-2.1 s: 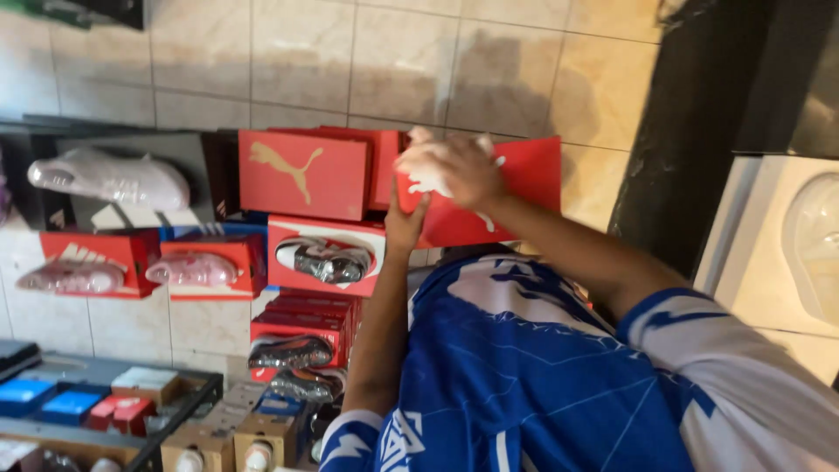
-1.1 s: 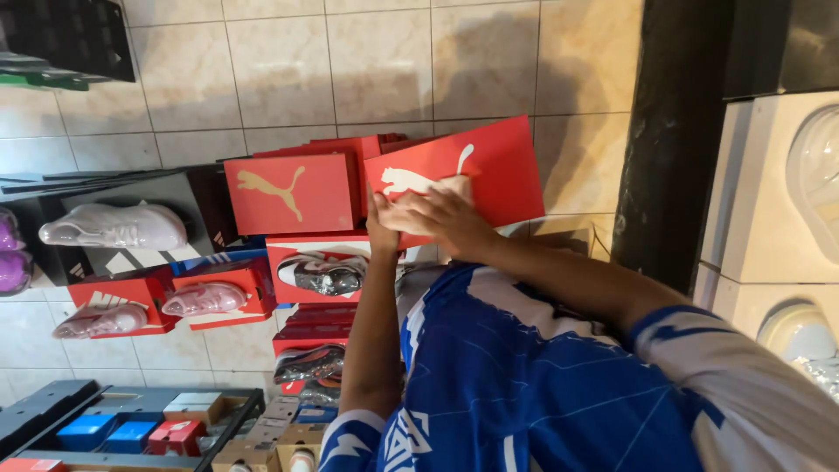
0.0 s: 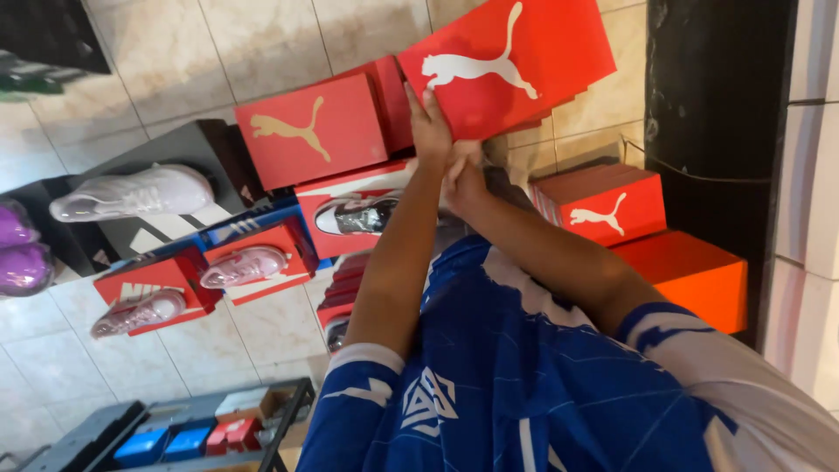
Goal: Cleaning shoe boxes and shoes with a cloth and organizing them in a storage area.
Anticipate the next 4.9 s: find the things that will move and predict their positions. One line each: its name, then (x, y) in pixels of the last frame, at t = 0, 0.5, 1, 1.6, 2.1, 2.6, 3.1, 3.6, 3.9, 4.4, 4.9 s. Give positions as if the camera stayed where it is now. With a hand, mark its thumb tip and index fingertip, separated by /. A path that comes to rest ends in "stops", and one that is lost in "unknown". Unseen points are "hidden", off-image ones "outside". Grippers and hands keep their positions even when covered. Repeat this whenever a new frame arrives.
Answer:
pale pink cloth: (463, 160) (426, 137) (404, 71) (421, 115) outside outside outside (403, 211) (454, 179) (495, 245) (553, 268)
red Puma shoe box with white logo: (505, 63) (509, 46) (515, 51) (517, 43) (484, 42) (488, 46) (488, 47) (518, 76) (509, 83) (597, 175) (623, 216)
left hand: (425, 91)/(404, 82) (426, 157)/(412, 143) (396, 60)/(399, 56) (391, 119)/(387, 117) outside outside outside (354, 178)/(388, 193) (465, 124)/(443, 125) (517, 194)/(507, 190) (567, 242)/(564, 245)
right hand: (451, 154)/(451, 165) (508, 132)/(500, 115) (549, 43)/outside outside outside outside outside outside (559, 72)/(560, 35) (672, 155)/(677, 151) (671, 213)/(681, 201)

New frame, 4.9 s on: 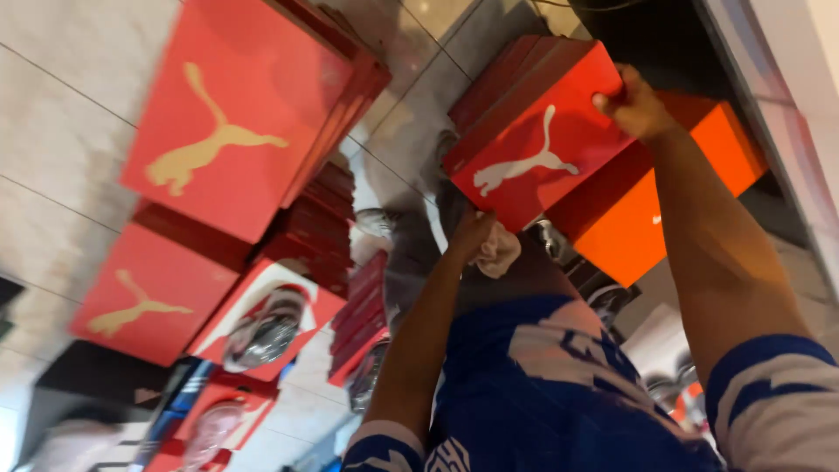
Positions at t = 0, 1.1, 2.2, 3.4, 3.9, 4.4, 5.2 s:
pale pink cloth: (496, 249) (504, 238) (278, 310) outside outside outside outside
red Puma shoe box with white logo: (540, 142) (560, 128) (557, 163) stops
black and white sneaker in plastic wrap: (267, 329) (267, 329) (270, 321) (259, 316) (235, 283) (179, 373) (81, 439)
left hand: (494, 210)/(496, 211) (497, 219)/(501, 200) (255, 356)/(265, 350) (192, 410)/(239, 352) (203, 424)/(249, 339) outside outside
right hand: (600, 97)/(609, 67) (607, 74)/(606, 35) (287, 312)/(266, 294) outside outside outside outside

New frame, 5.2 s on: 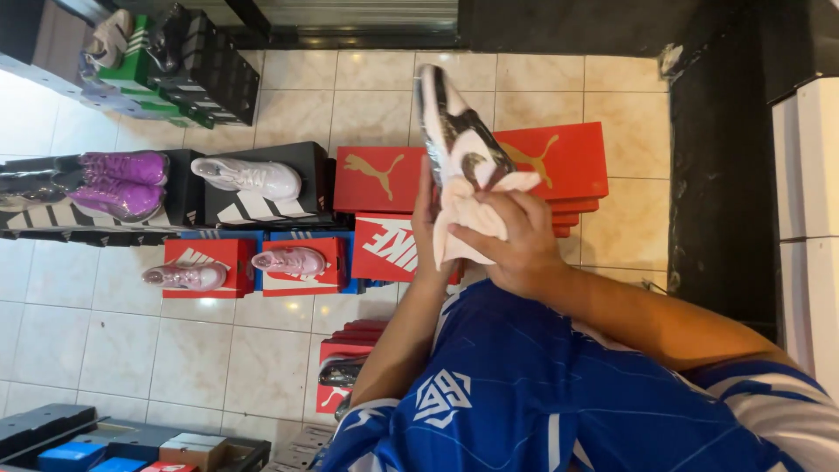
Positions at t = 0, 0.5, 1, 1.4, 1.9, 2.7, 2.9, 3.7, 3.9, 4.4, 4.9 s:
pale pink cloth: (472, 216) (548, 166) (549, 147) (607, 143) (532, 111) (555, 228) (632, 258) (619, 220) (608, 174) (586, 176) (486, 220)
black and white sneaker in plastic wrap: (461, 147) (484, 146) (500, 170) (530, 137) (472, 204) (510, 169) (587, 202) (566, 186) (544, 164) (532, 160) (562, 155)
red and white Nike shoe box: (393, 246) (393, 246) (393, 246) (393, 246) (393, 246) (393, 246) (393, 246) (393, 246) (393, 246) (393, 246) (418, 228)
left hand: (457, 197)/(425, 161) (450, 182)/(460, 151) (467, 188)/(489, 172) (460, 166)/(469, 149) (449, 218)/(446, 175) (496, 199)/(472, 152) (540, 211)/(554, 192) (523, 180)/(513, 180) (506, 168)/(498, 160) (492, 175)/(481, 164) (394, 252)/(368, 245)
right hand: (473, 240)/(450, 231) (522, 179)/(538, 118) (579, 102)/(539, 92) (601, 101)/(587, 90) (524, 137)/(539, 71) (554, 236)/(533, 188) (626, 245)/(604, 198) (635, 196)/(616, 190) (607, 161)/(598, 147) (571, 181)/(575, 176) (475, 224)/(478, 225)

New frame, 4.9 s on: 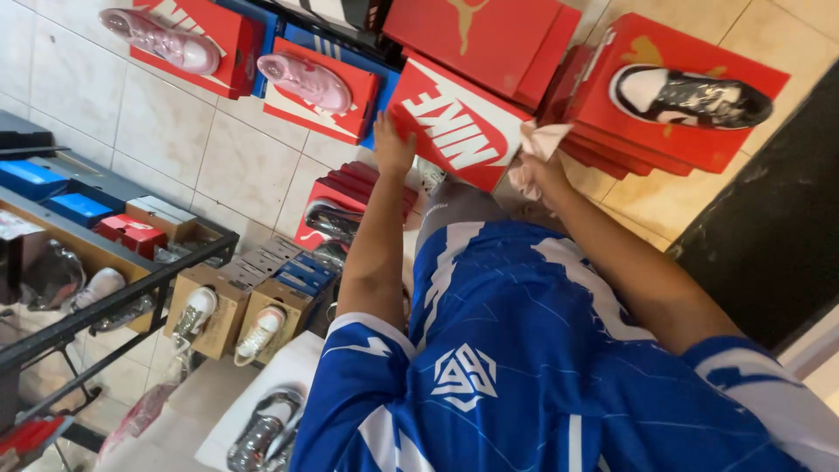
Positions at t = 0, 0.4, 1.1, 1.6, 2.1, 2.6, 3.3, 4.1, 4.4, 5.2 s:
pale pink cloth: (536, 155) (529, 166) (429, 147) (378, 96) (498, 121) (513, 134) (491, 200) (404, 207) (449, 190) (403, 116)
red and white Nike shoe box: (454, 126) (462, 141) (446, 155) (447, 158) (443, 148) (440, 146) (454, 143) (430, 147) (435, 143) (446, 144)
left hand: (412, 132)/(384, 110) (421, 135)/(397, 128) (380, 133)/(376, 134) (380, 136)/(379, 135) (381, 121)/(382, 124) (386, 121)/(384, 125) (386, 116)/(387, 126) (397, 211)/(400, 207) (419, 181)/(424, 175) (398, 81)/(406, 88)
right hand: (522, 155)/(523, 155) (513, 153)/(528, 154) (418, 163)/(420, 145) (388, 92)/(391, 77) (498, 120)/(514, 108) (485, 164)/(498, 137) (493, 187)/(512, 180) (458, 162)/(465, 139) (453, 164)/(452, 120) (447, 165)/(454, 122)

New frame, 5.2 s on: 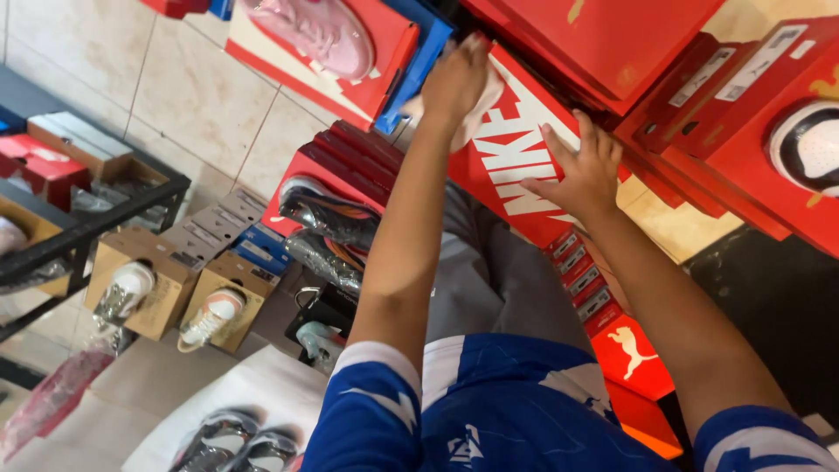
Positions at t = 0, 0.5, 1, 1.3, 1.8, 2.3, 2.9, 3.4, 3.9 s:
pale pink cloth: (469, 98) (441, 189) (481, 210) (485, 227) (465, 323) (434, 255) (447, 195) (447, 204) (488, 251)
red and white Nike shoe box: (522, 151) (508, 151) (503, 144) (513, 142) (498, 179) (480, 180) (474, 174) (472, 166) (476, 174)
left hand: (477, 46)/(479, 54) (416, 160)/(418, 156) (479, 188)/(462, 169) (479, 207)/(475, 198) (426, 334)/(444, 309) (375, 249)/(344, 231) (381, 243)/(353, 225) stops
right hand: (520, 183)/(544, 125) (521, 187)/(545, 129) (547, 155)/(580, 102) (580, 164)/(597, 116) (442, 353)/(459, 350) (436, 293)/(432, 259) (425, 221)/(418, 200) (434, 235)/(423, 199) (480, 292)/(468, 265)

